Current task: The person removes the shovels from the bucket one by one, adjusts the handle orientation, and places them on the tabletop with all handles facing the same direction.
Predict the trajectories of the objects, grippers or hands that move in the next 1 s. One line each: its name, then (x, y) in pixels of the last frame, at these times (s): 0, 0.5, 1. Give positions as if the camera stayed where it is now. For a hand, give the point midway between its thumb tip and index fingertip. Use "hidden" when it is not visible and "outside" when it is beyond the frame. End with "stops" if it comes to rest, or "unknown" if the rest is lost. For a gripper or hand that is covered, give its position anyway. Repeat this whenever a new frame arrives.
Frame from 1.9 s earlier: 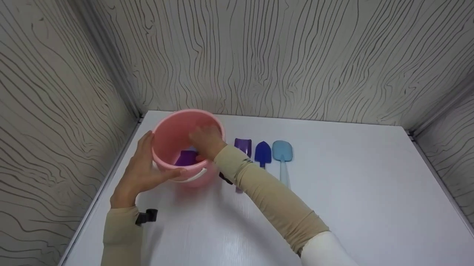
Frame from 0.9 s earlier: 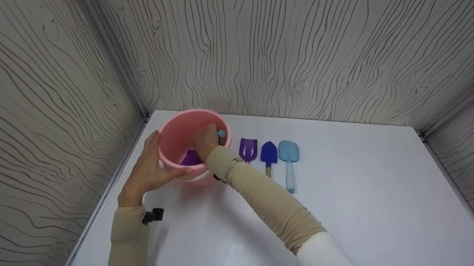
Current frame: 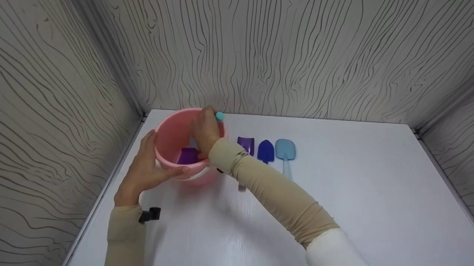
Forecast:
light blue pointed shovel: (207, 130) (200, 120) hidden
right hand: (212, 145) (218, 129) unknown

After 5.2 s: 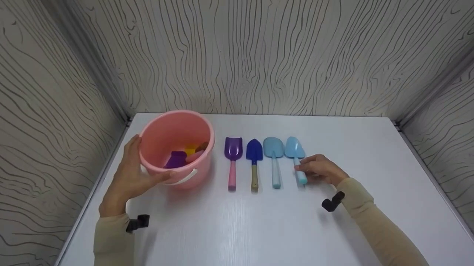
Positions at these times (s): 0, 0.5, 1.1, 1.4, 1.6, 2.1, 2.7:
right hand: (303, 171) (303, 173) (303, 175) (304, 172) (301, 165) (264, 149) (224, 127)

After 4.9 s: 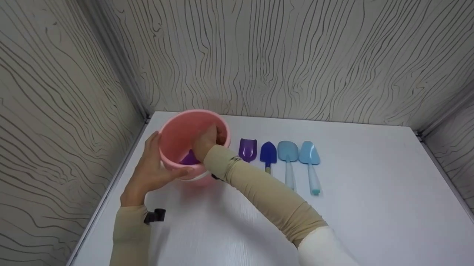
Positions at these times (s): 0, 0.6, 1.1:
yellow shovel with wooden handle: (198, 147) (197, 145) (204, 135)

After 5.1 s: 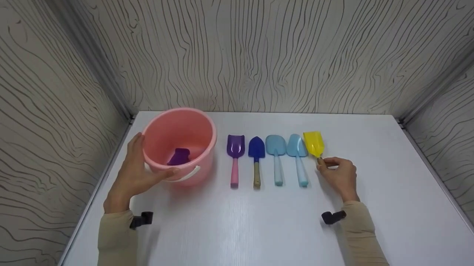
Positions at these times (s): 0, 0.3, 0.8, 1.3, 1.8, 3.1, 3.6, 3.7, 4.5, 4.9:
purple shovel with pink handle: (182, 157) (182, 157) (182, 157) (182, 157) (182, 157) (182, 157) (182, 157) (182, 157) (181, 157) (206, 132)
right hand: (325, 169) (326, 171) (326, 170) (324, 170) (324, 164) (199, 146) (196, 162) (196, 163) (184, 159) (197, 156)

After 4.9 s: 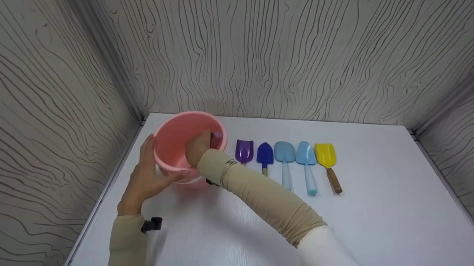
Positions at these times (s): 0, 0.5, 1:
purple shovel with pink handle: (216, 136) (198, 155) (197, 143)
right hand: (206, 160) (206, 155) (210, 145)

